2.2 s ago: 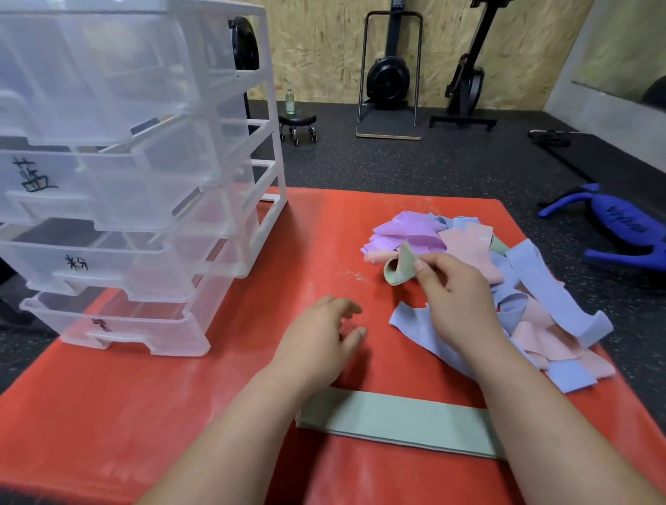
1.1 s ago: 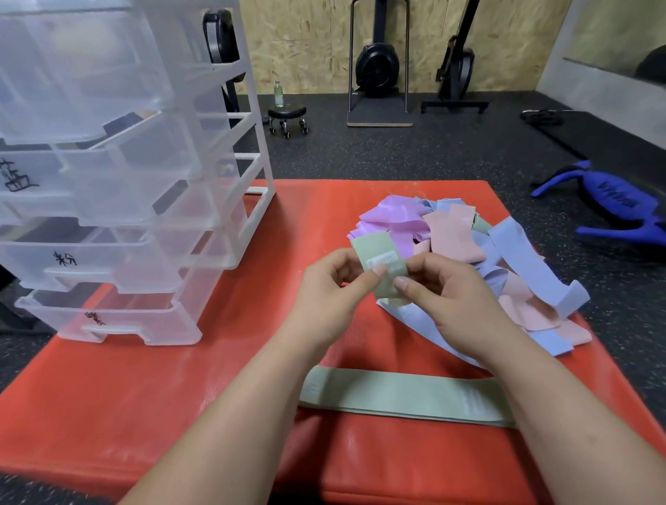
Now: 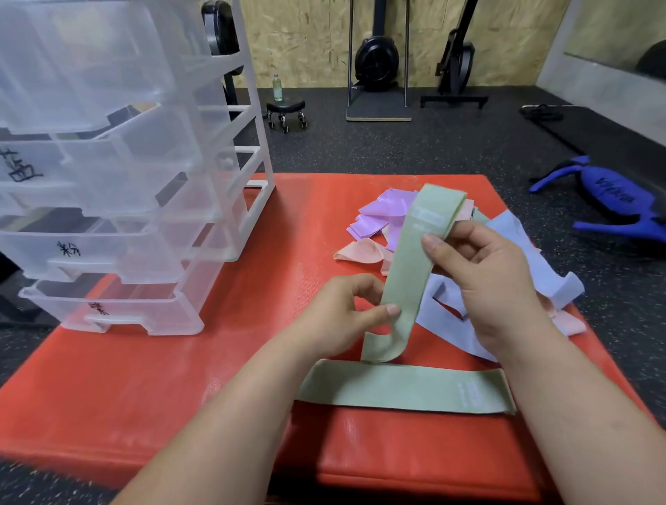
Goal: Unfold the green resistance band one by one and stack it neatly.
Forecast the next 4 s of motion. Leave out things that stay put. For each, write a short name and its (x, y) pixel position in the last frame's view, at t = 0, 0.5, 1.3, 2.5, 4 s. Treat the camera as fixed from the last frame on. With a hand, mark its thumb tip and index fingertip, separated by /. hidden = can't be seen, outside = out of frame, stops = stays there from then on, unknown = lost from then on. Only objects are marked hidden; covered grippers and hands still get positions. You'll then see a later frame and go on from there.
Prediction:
green resistance band: (412, 269) (435, 265) (407, 351) (394, 380) (412, 384)
left hand: (391, 309)/(390, 308) (363, 290)/(358, 296) (312, 341)/(308, 329) (306, 401)/(319, 353) (394, 330)/(391, 293)
right hand: (430, 241)/(428, 235) (476, 252)/(481, 239) (518, 347)/(515, 345) (482, 417)/(473, 378) (467, 318)/(467, 297)

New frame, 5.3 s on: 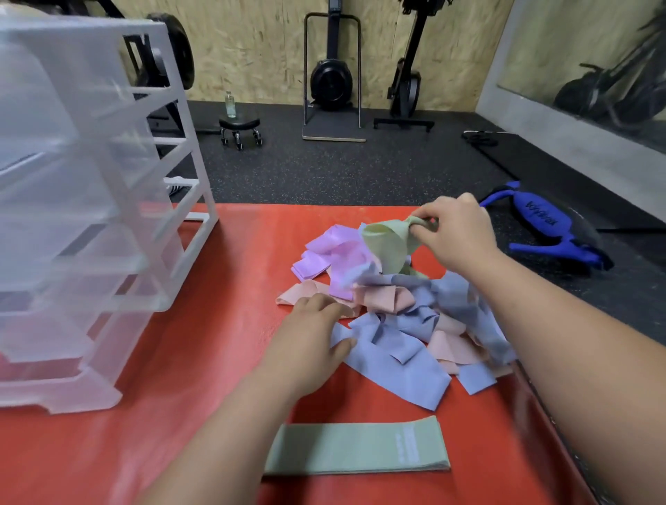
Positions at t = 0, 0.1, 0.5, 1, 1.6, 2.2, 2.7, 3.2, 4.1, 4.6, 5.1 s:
green resistance band: (390, 244) (394, 236) (378, 292) (396, 324) (389, 349) (391, 349) (403, 344) (386, 333) (350, 406) (338, 445) (333, 444)
green resistance band: hidden hidden (348, 288) (336, 306) stops
left hand: (352, 337)/(351, 309) (353, 336)/(351, 308) (347, 337)/(344, 310) (348, 351)/(343, 316) (360, 362)/(360, 344) (362, 353)/(364, 328) (383, 358)/(378, 359) (334, 368)/(314, 368) (236, 397)/(239, 384) (220, 432)/(228, 421) (239, 434)/(248, 402)
right hand: (414, 225)/(409, 222) (421, 213)/(415, 210) (410, 292)/(416, 291) (408, 340)/(413, 327) (396, 356)/(396, 339) (412, 323)/(414, 320) (419, 325)/(419, 316) (423, 329)/(430, 325) (448, 401)/(445, 404) (439, 426)/(435, 410) (420, 438)/(417, 409)

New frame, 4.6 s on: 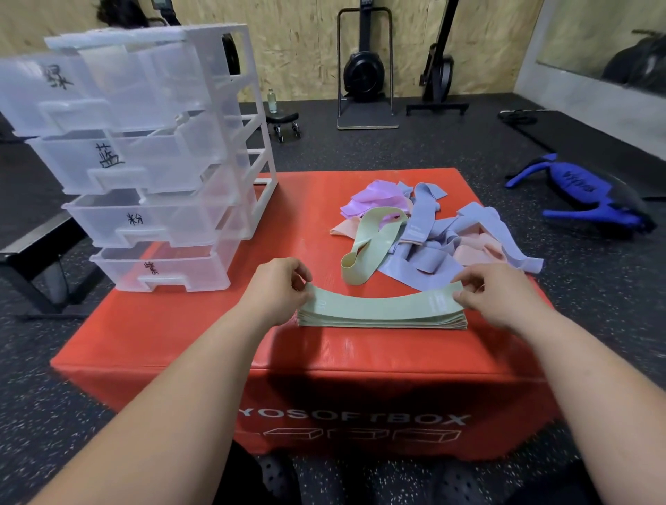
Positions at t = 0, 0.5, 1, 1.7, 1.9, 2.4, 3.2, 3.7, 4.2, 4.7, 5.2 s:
green resistance band: (369, 244) (369, 244) (369, 244) (369, 244) (373, 247) (350, 248) (357, 241) (371, 256) (369, 234) (356, 242) (342, 226)
left hand: (303, 291)/(308, 284) (314, 298)/(318, 281) (318, 331)/(324, 299) (346, 275)/(337, 249) (350, 265)/(355, 239) (307, 245)/(310, 242) (327, 255)/(324, 246) (346, 235)/(345, 219) (358, 222)/(363, 224) (344, 210)/(342, 210) (294, 192)/(295, 192)
right hand: (458, 295)/(455, 286) (443, 303)/(442, 286) (446, 333)/(433, 296) (418, 276)/(422, 263) (399, 264)/(402, 251) (399, 245)/(401, 229) (394, 220)/(388, 213) (388, 221)/(390, 200) (377, 219)/(378, 208) (362, 241)/(360, 234) (380, 234)/(380, 234)

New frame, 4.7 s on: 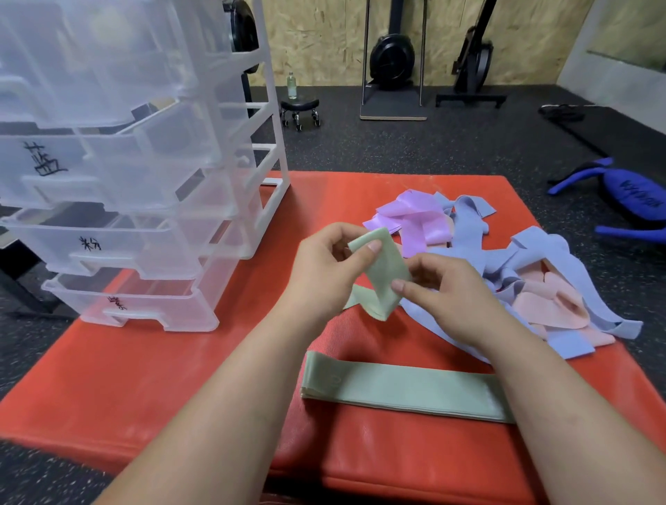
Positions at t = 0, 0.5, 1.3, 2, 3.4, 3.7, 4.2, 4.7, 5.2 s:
green resistance band: (382, 273) (367, 251) (391, 281) (427, 333) (424, 382) (423, 386) (423, 387) (436, 388) (440, 390)
stack of green resistance bands: (410, 392) (410, 392) (410, 392) (410, 392) (410, 392) (423, 392) (423, 391) (437, 391) (440, 393)
left hand: (374, 246)/(371, 245) (306, 216)/(307, 216) (300, 252)/(301, 251) (307, 311)/(302, 315) (341, 409)/(355, 346) (337, 410)/(354, 344) (342, 408)/(356, 344) (383, 415)/(383, 364) (383, 413)/(386, 370)
right hand: (395, 287)/(393, 279) (420, 278)/(420, 278) (485, 302)/(485, 300) (556, 357)/(552, 330) (503, 431)/(488, 369) (509, 436)/(490, 369) (507, 439)/(491, 364) (510, 391)/(510, 370) (516, 397)/(516, 361)

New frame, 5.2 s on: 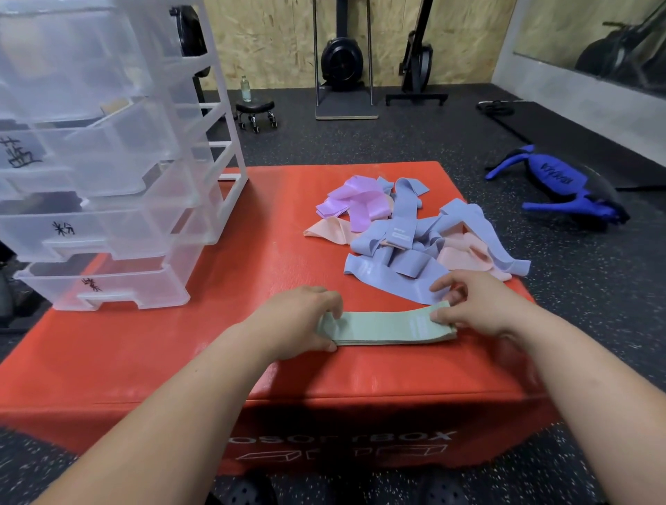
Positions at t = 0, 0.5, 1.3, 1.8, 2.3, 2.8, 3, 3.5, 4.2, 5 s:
stack of green resistance bands: (380, 328) (370, 328) (320, 302) (277, 316) (281, 321) (289, 323) (287, 323) (293, 324) (239, 285) (248, 230)
left hand: (335, 347)/(336, 315) (384, 262)/(384, 286) (309, 267)/(303, 252) (231, 307)/(230, 295) (240, 311)/(243, 281) (277, 347)/(275, 304) (272, 348)/(271, 306) (284, 342)/(274, 312) (252, 284)/(225, 282) (249, 236)/(241, 220)
right hand: (435, 321)/(434, 295) (401, 278)/(404, 258) (328, 326)/(329, 278) (300, 338)/(293, 294) (298, 343)/(293, 296) (306, 345)/(301, 305) (308, 344)/(306, 309) (295, 316)/(315, 285) (266, 263)/(242, 219) (257, 222)/(252, 204)

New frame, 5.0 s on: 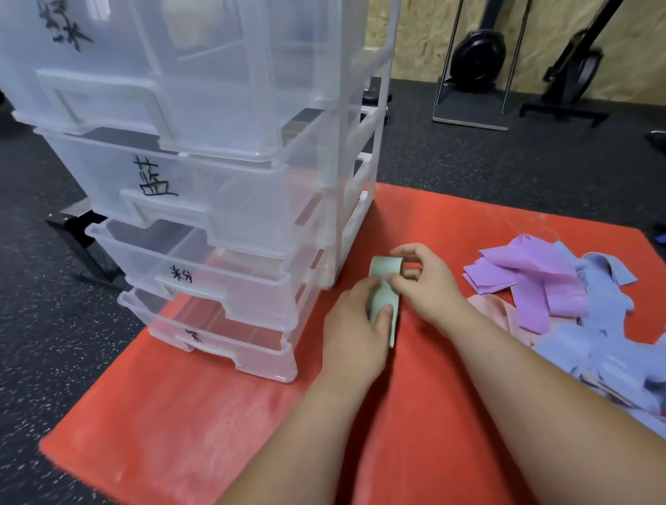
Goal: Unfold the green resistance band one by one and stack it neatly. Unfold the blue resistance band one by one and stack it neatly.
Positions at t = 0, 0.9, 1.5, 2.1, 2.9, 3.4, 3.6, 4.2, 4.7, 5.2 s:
blue resistance band: (593, 390) (593, 390) (593, 390) (593, 390) (593, 390) (593, 390) (593, 390) (552, 403) (568, 473) (562, 473)
left hand: (384, 307)/(376, 278) (384, 303)/(376, 282) (395, 337)/(373, 295) (378, 311)/(383, 281) (381, 300)/(365, 267) (505, 462)/(496, 394) outside/(546, 425) outside/(516, 455) outside/(546, 472) outside/(557, 454)
right hand: (392, 280)/(393, 257) (400, 273)/(399, 256) (445, 336)/(444, 309) (401, 289)/(405, 260) (407, 287)/(412, 256) (558, 485)/(565, 434) outside/(621, 467) outside outside outside

